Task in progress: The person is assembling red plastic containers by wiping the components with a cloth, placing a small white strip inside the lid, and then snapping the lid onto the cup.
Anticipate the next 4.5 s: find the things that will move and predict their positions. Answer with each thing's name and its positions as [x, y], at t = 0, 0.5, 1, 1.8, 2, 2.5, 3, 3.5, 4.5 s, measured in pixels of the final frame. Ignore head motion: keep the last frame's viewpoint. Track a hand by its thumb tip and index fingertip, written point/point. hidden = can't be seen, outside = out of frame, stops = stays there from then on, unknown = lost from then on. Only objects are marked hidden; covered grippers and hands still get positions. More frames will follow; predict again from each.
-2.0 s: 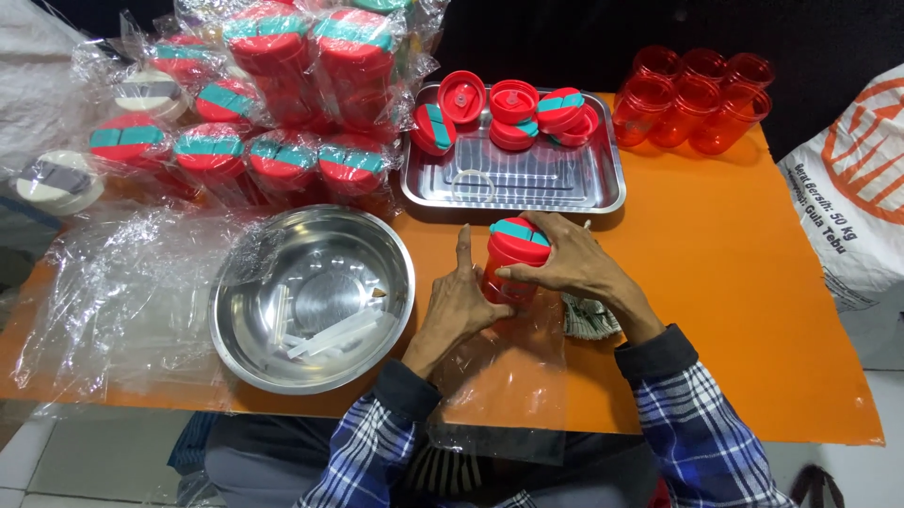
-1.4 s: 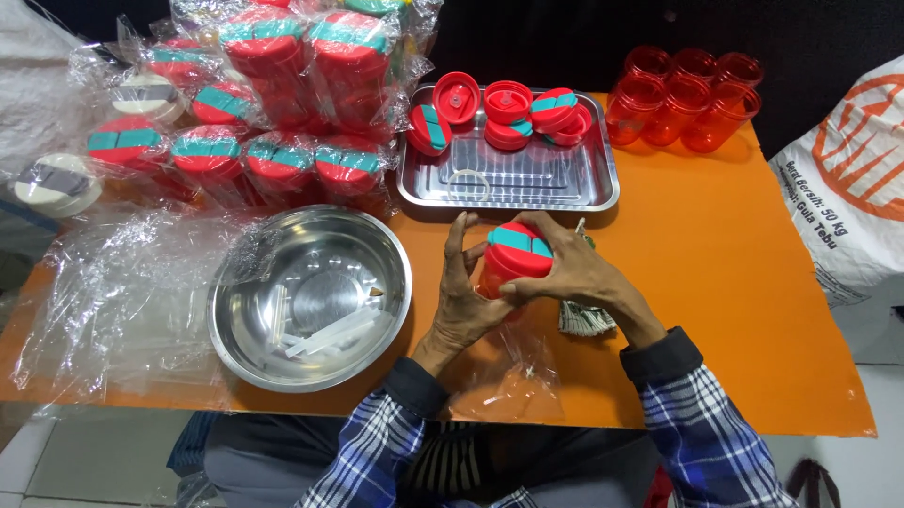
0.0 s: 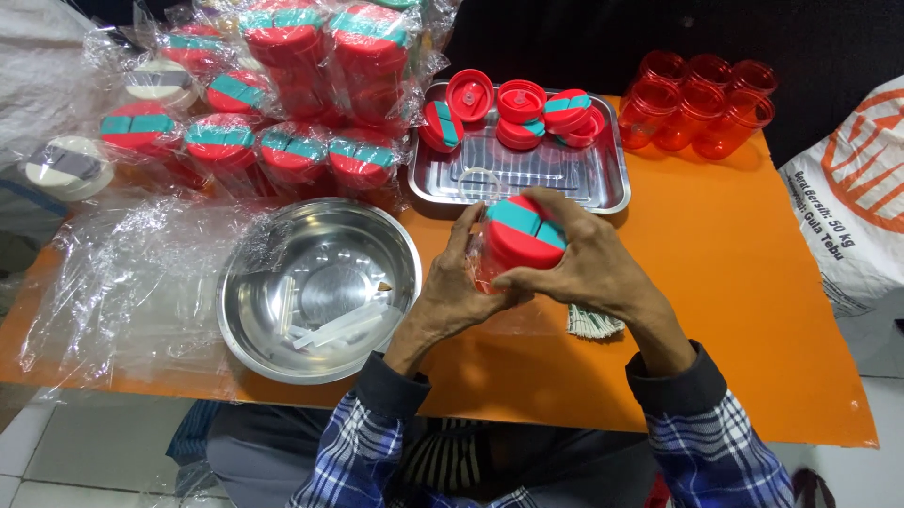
red cup with red and teal lid: [517, 246] [507, 263] [508, 274] [516, 278] [511, 287] stops
clear plastic bag: [511, 294] [507, 292] [511, 297] [516, 281] [517, 273] [525, 261] [527, 265] [529, 262] [512, 271]
left hand: [535, 296]/[489, 201] [525, 307]/[477, 216] [518, 266]/[495, 243] [493, 261]/[473, 250] [482, 252]/[474, 236] [469, 236]/[466, 225] [462, 226]/[480, 224] [470, 216]/[484, 196] [522, 333]/[436, 250]
right hand: [497, 282]/[519, 186] [541, 239]/[532, 226] [545, 260]/[528, 250] [567, 228]/[567, 233] [573, 215]/[571, 217] [591, 193]/[591, 185] [605, 205]/[602, 189] [610, 201]/[607, 185] [541, 252]/[538, 256]

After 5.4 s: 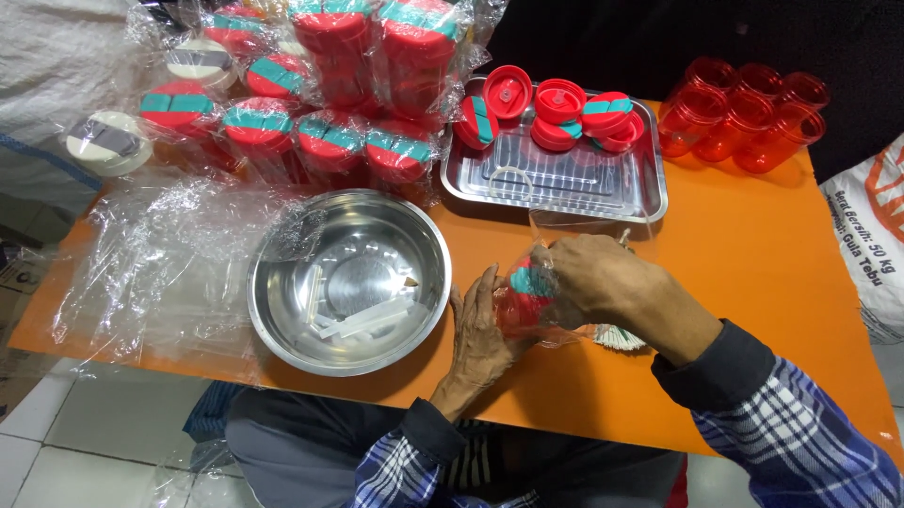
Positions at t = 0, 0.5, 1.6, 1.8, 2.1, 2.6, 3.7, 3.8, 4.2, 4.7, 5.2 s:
red cup with red and teal lid: [525, 296] [535, 297] [558, 290] [558, 290] [558, 290] [558, 290] [551, 286] stops
clear plastic bag: [551, 275] [543, 281] [568, 265] [570, 265] [571, 272] [569, 269] [563, 271] [561, 272] [556, 274] stops
left hand: [547, 336]/[496, 266] [559, 343]/[493, 266] [523, 250]/[535, 228] [528, 247]/[525, 225] [519, 248]/[504, 240] [523, 243]/[505, 238] [551, 306]/[524, 210] [551, 297]/[525, 213] [551, 295]/[521, 221] [548, 283]/[531, 243] [540, 269]/[532, 245]
right hand: [544, 309]/[544, 276] [549, 287]/[557, 276] [647, 267]/[637, 262] [654, 256]/[647, 261] [663, 255]/[649, 248] [671, 255]/[658, 242] [566, 331]/[622, 211] [555, 314]/[613, 216] [554, 298]/[609, 220] [564, 289]/[601, 224] [568, 283]/[593, 230]

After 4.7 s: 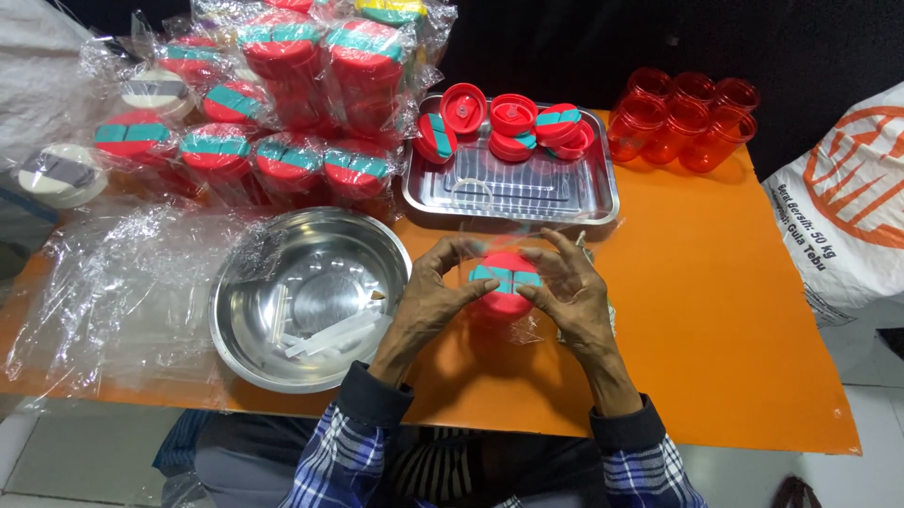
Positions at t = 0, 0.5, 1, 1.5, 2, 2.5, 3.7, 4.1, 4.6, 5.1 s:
clear plastic bag: [507, 278] [510, 281] [508, 289] [512, 298] [513, 304] [514, 298] [507, 302] [504, 303] [505, 297] [494, 292]
left hand: [501, 286]/[484, 248] [491, 272]/[484, 251] [484, 276]/[482, 265] [466, 277]/[481, 279] [512, 313]/[479, 295] [497, 324]/[502, 261] [483, 320]/[446, 251] [469, 323]/[452, 286] [469, 315]/[452, 283] [470, 313]/[453, 284]
right hand: [518, 291]/[549, 227] [522, 284]/[542, 233] [526, 280]/[530, 264] [553, 296]/[549, 292] [542, 299]/[547, 309] [587, 302]/[581, 279] [540, 337]/[555, 311] [539, 339]/[554, 315] [593, 331]/[600, 287] [474, 332]/[499, 241]

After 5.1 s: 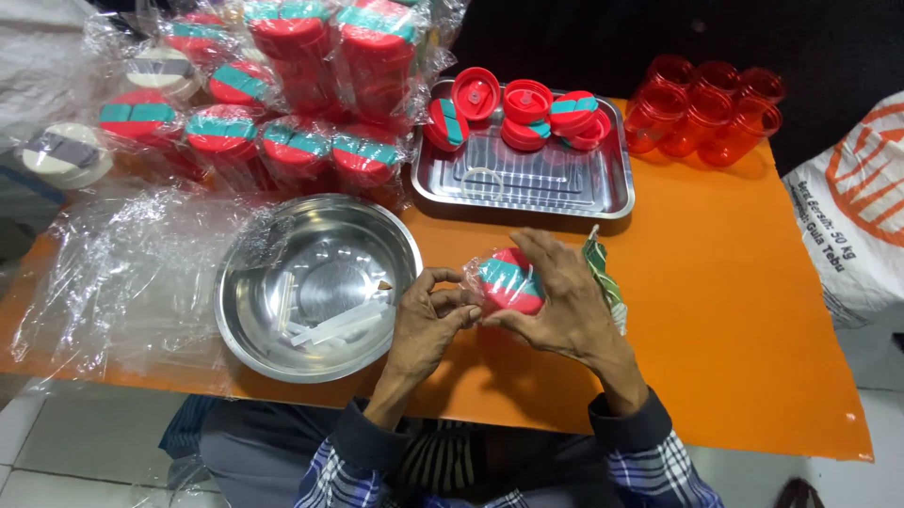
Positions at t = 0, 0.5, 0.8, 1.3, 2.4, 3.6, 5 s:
left hand: [481, 308]/[464, 276] [476, 276]/[473, 278] [454, 262]/[476, 285] [461, 287]/[450, 274] [540, 318]/[499, 254] [538, 319]/[480, 254] [526, 313]/[500, 237]
right hand: [485, 327]/[513, 234] [486, 322]/[554, 233] [490, 322]/[564, 239] [490, 312]/[558, 254] [516, 349]/[570, 259] [522, 332]/[541, 252] [538, 286]/[535, 294]

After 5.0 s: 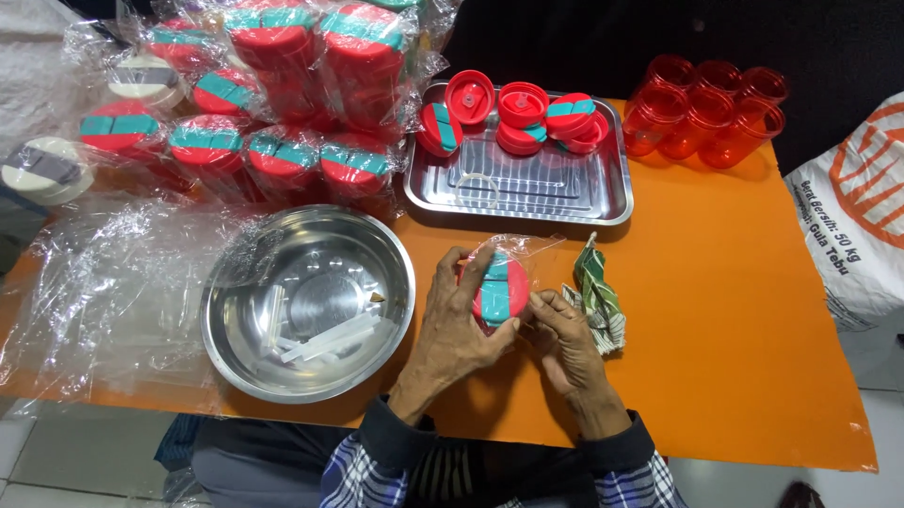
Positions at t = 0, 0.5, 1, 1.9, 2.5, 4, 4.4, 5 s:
red cup with red and teal lid: [496, 294] [500, 290] [454, 292] [67, 23] outside [195, 12] [192, 11] [195, 20]
clear plastic bag: [503, 285] [504, 279] [457, 280] [69, 6] outside [196, 3] [193, 2] [196, 10]
left hand: [518, 326]/[491, 248] [533, 310]/[457, 260] [479, 306]/[393, 257] [119, 9]/outside outside [235, 61]/outside [231, 64]/outside [226, 83]/outside
right hand: [530, 296]/[528, 304] [539, 302]/[536, 301] [502, 295]/[498, 297] [211, 40]/outside [217, 33]/outside [223, 46]/outside [219, 57]/outside [229, 94]/[239, 10]

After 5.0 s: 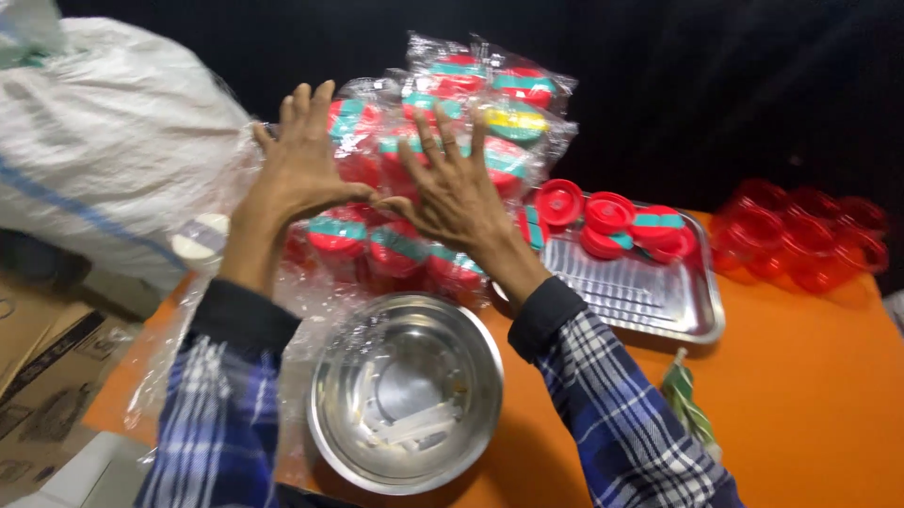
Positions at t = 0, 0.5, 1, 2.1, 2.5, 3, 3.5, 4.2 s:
green and white patterned cloth: [688, 406] [688, 406] [688, 406] [688, 406] [688, 406] [688, 406] [609, 410] [643, 389]
translucent red cup without lid: [746, 241] [746, 241] [746, 241] [755, 245] [771, 328] [665, 362] [586, 368] [582, 354]
left hand: [381, 198]/[330, 88] [519, 348]/[544, 321] [689, 383]/[705, 354] [737, 320]/[739, 264] [766, 374]/[777, 301] [712, 376]/[657, 317] [581, 352]/[585, 341] [562, 343]/[574, 328]
right hand: [381, 207]/[401, 143] [526, 341]/[536, 332] [683, 384]/[678, 378] [739, 257]/[743, 257] [769, 319]/[779, 321] [714, 401]/[734, 381] [605, 454]/[612, 420] [643, 398]/[643, 392]

